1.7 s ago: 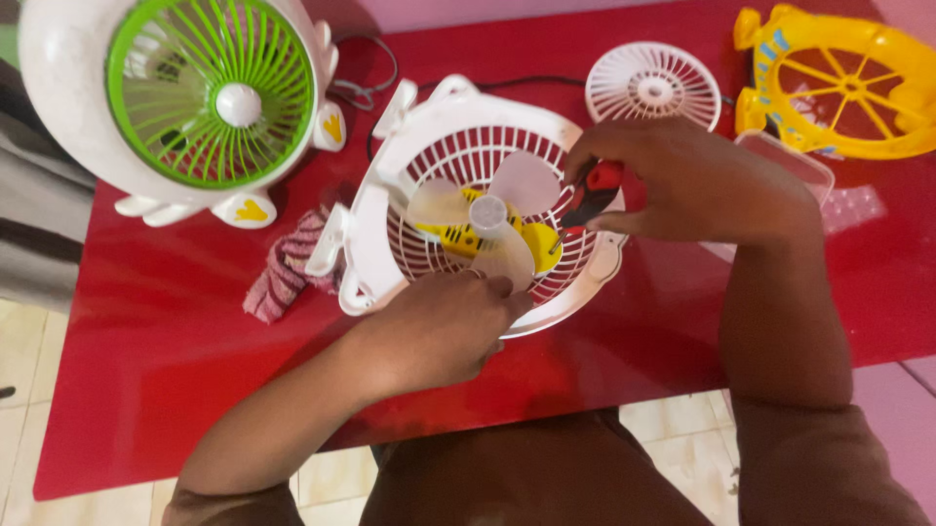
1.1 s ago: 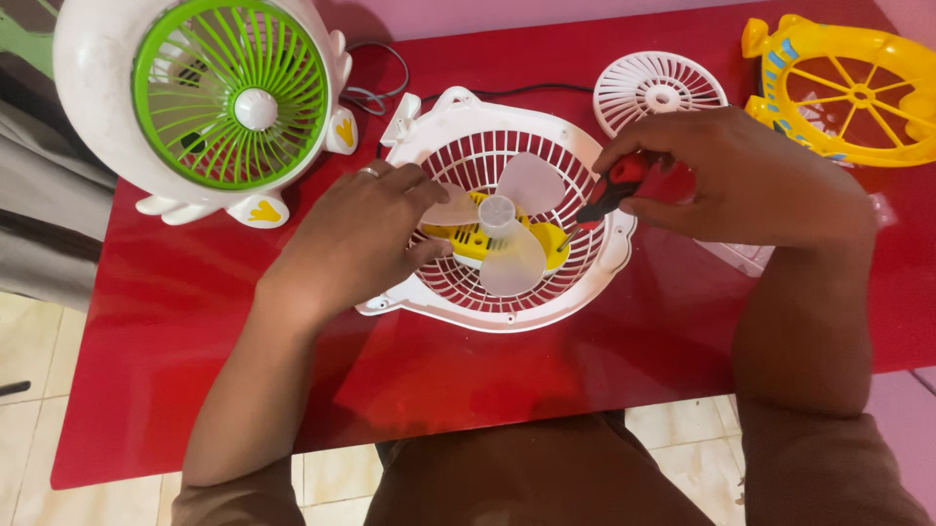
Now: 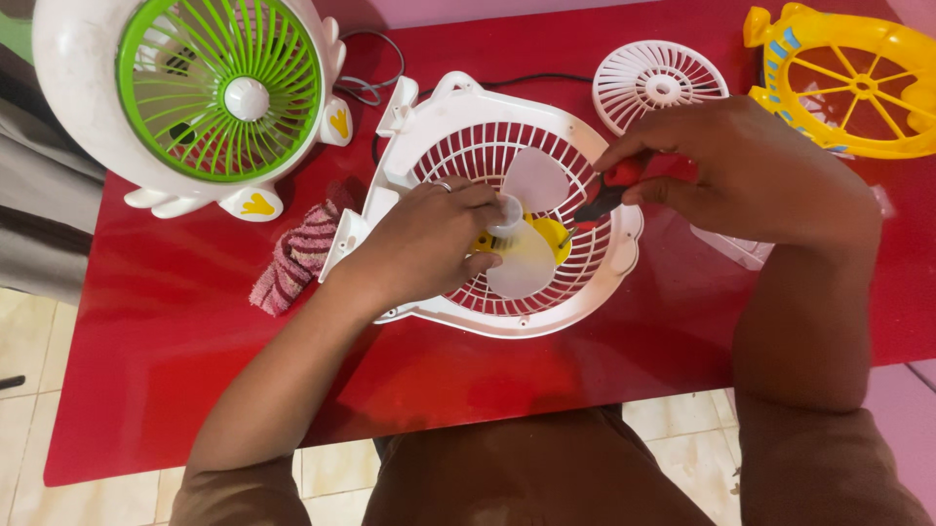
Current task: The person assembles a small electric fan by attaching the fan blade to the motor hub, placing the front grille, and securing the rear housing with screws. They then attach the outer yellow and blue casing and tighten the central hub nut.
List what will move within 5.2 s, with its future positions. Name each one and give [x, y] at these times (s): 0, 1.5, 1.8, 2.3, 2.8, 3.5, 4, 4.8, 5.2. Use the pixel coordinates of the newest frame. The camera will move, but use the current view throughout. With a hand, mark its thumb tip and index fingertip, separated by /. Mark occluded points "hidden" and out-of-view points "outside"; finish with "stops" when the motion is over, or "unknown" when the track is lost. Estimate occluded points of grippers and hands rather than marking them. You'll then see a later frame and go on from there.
red and black screwdriver: hidden hidden hidden hidden hidden hidden hidden outside [638, 189]
left hand: [493, 265]/[504, 222] [491, 231]/[508, 218] [496, 228]/[508, 217] [499, 230]/[508, 217] [502, 231]/[509, 217] [498, 230]/[508, 218] [492, 237]/[504, 213] [422, 181]/[422, 111] [386, 166]/[363, 162]
right hand: [636, 191]/[604, 157] [660, 203]/[632, 175] [661, 198]/[634, 175] [628, 205]/[657, 169] [624, 214]/[653, 183] [617, 211]/[665, 187] [586, 188]/[596, 173] [786, 90]/[791, 79] [639, 181]/[705, 187]

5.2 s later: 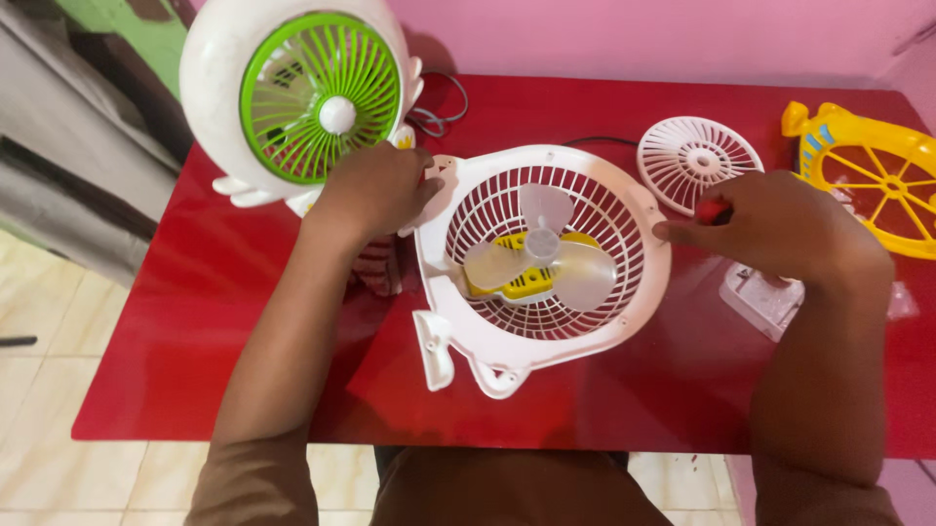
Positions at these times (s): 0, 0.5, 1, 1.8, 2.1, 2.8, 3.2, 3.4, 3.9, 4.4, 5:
white fan housing with blade: [538, 260] [534, 256] [533, 260] [537, 256] [536, 257] [538, 254] [537, 256] [538, 256] [539, 257] [512, 288] [512, 288]
red and black screwdriver: [712, 212] [660, 225] [771, 247] [721, 258] [724, 263] [704, 260] [685, 276] [685, 276] [685, 276] hidden hidden
yellow and blue fan casing: [877, 183] [877, 183] [877, 183] [877, 183] [877, 183] [877, 183] [877, 183] [933, 179] [885, 157] [617, 108] [551, 74]
left hand: [440, 184]/[419, 178] [459, 192]/[469, 140] [453, 198]/[459, 163] [442, 205]/[438, 177] [440, 208]/[438, 180] [435, 230]/[420, 195] [444, 225]/[430, 168] [448, 224]/[434, 168] [453, 217]/[444, 163] [546, 248]/[568, 150] [492, 174]/[481, 135]
right hand: [668, 233]/[728, 248] [660, 243]/[683, 231] [669, 173]/[671, 160] [634, 226]/[632, 218] [627, 232]/[632, 245] [634, 246]/[644, 224] [762, 190]/[786, 180] [844, 218]/[863, 216] [852, 224]/[872, 210] [814, 150]/[863, 101] [701, 185]/[790, 134]

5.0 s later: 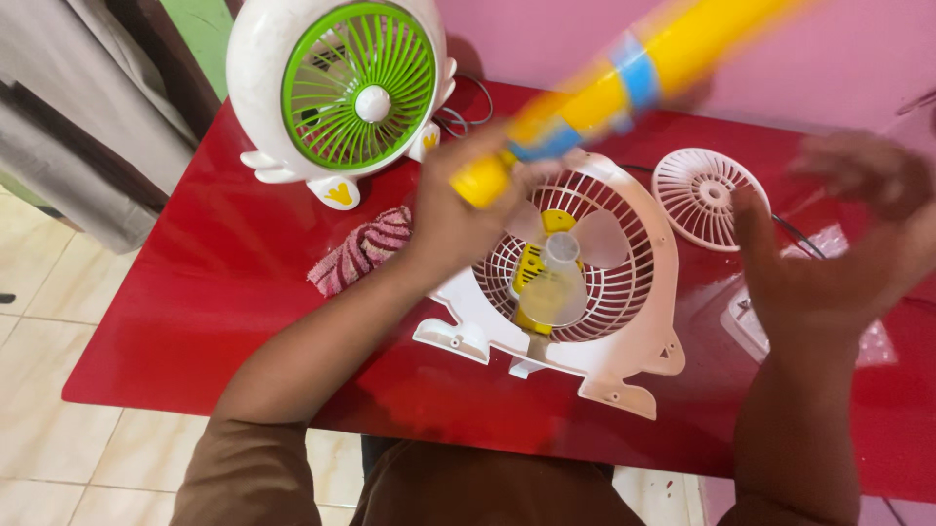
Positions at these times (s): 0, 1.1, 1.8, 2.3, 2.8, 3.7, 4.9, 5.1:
white fan housing with blade: [563, 270] [561, 244] [568, 245] [568, 243] [571, 239] [618, 118] [558, 278] [559, 283]
yellow and blue fan casing: [629, 80] [560, 236] [584, 234] [583, 234] [587, 232] [588, 198] [539, 325] [542, 333]
left hand: [552, 168]/[548, 132] [477, 277]/[456, 213] [485, 285]/[475, 230] [482, 296]/[453, 227] [458, 315]/[447, 253] [468, 257]/[474, 217] [473, 247]/[482, 198] [516, 358]/[541, 255]
right hand: [742, 203]/[836, 162] [646, 270]/[690, 209] [652, 269]/[693, 216] [658, 262]/[689, 224] [638, 300]/[654, 257] [625, 297]/[687, 234] [653, 290]/[663, 252] [593, 352]/[640, 257]

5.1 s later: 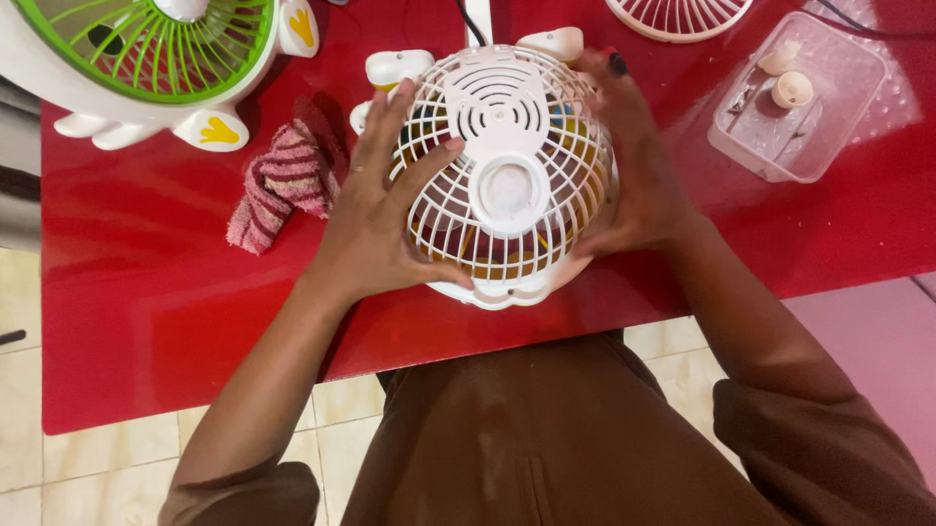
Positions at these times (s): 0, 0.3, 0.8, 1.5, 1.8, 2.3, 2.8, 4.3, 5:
white fan housing with blade: [497, 172] [498, 158] [503, 134] [494, 41] [502, 103] [489, 131] [494, 129] [475, 125] [468, 126]
yellow and blue fan casing: [494, 241] [497, 237] [494, 201] [507, 159] [497, 182] [486, 206] [508, 200] [491, 195] [488, 201]
left hand: [471, 281]/[454, 147] [472, 275]/[453, 142] [437, 253]/[424, 191] [420, 163]/[384, 124] [408, 207]/[405, 184] [426, 253]/[409, 204] [504, 222]/[491, 94] [445, 203]/[443, 101] [440, 201]/[439, 98]
right hand: [560, 246]/[591, 105] [546, 256]/[563, 123] [591, 211]/[623, 108] [597, 137]/[659, 75] [593, 200]/[635, 153] [760, 100]/[762, 97] [756, 96]/[761, 72] [643, 139]/[633, 124] [757, 75]/[776, 69]

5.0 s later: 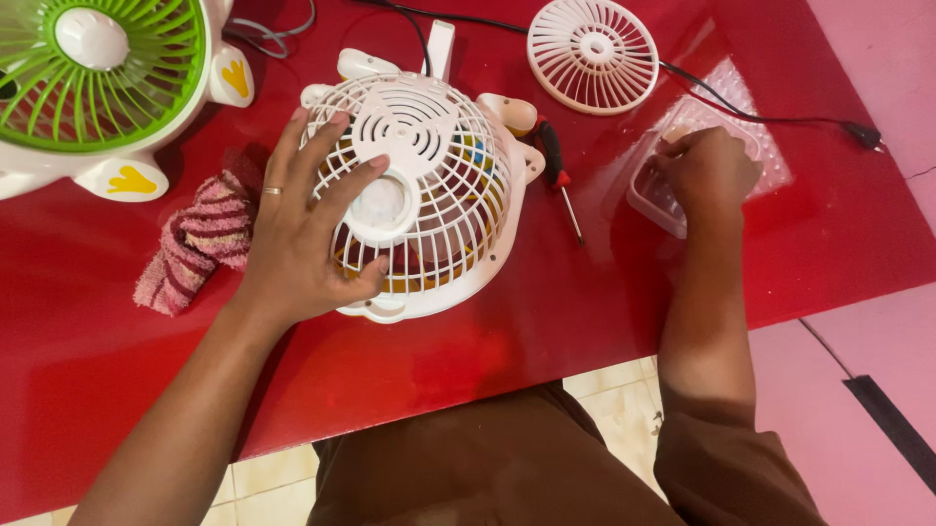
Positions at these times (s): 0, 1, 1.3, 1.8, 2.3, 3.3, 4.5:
white fan housing with blade: [409, 190] [414, 194] [414, 193] [414, 195] [411, 194] [414, 198] [445, 192]
yellow and blue fan casing: [427, 260] [431, 260] [431, 259] [431, 261] [428, 261] [428, 264] [452, 261]
left hand: [380, 259]/[383, 164] [381, 262]/[385, 168] [382, 263]/[385, 168] [380, 265]/[385, 169] [380, 265]/[382, 169] [379, 266]/[384, 170] [452, 298]/[438, 270]
right hand: [659, 160]/[673, 157] [539, 172]/[541, 158] [546, 174]/[542, 157] [546, 180]/[545, 166] [541, 181]/[544, 169] [628, 128]/[635, 120] [599, 184]/[604, 186]

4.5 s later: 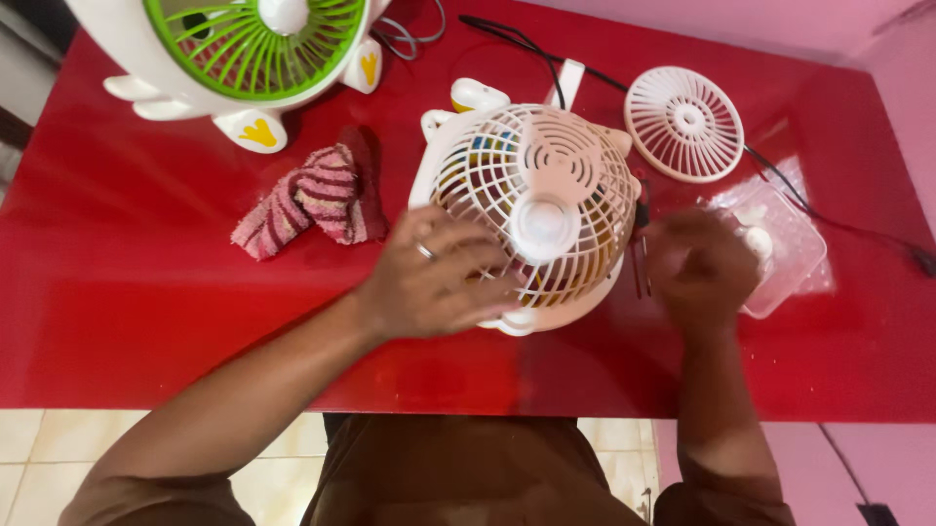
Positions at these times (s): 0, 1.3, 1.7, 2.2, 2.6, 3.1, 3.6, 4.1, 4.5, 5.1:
white fan housing with blade: [526, 212] [526, 212] [526, 212] [526, 212] [526, 212] [526, 212] [522, 209] [532, 234] stops
yellow and blue fan casing: [541, 278] [541, 278] [541, 278] [541, 278] [541, 278] [541, 278] [523, 270] [512, 305] stops
small metal screw: hidden hidden hidden hidden hidden hidden hidden hidden [491, 289] [420, 147]
left hand: [519, 305]/[518, 276] [410, 218]/[413, 211] [410, 217]/[406, 203] [407, 212]/[407, 192] [406, 212]/[407, 185] [408, 215]/[410, 187] [416, 213]/[430, 136] [439, 208]/[438, 179] [501, 303]/[492, 274] [412, 150]/[411, 139]
right hand: [662, 235]/[668, 237] outside/[914, 264] [767, 253]/[777, 255] [778, 261]/[798, 264] [762, 250]/[791, 235] [745, 281]/[756, 274] [745, 279]/[753, 275] [678, 234]/[699, 228] [493, 302]/[511, 286] [676, 149]/[689, 156]

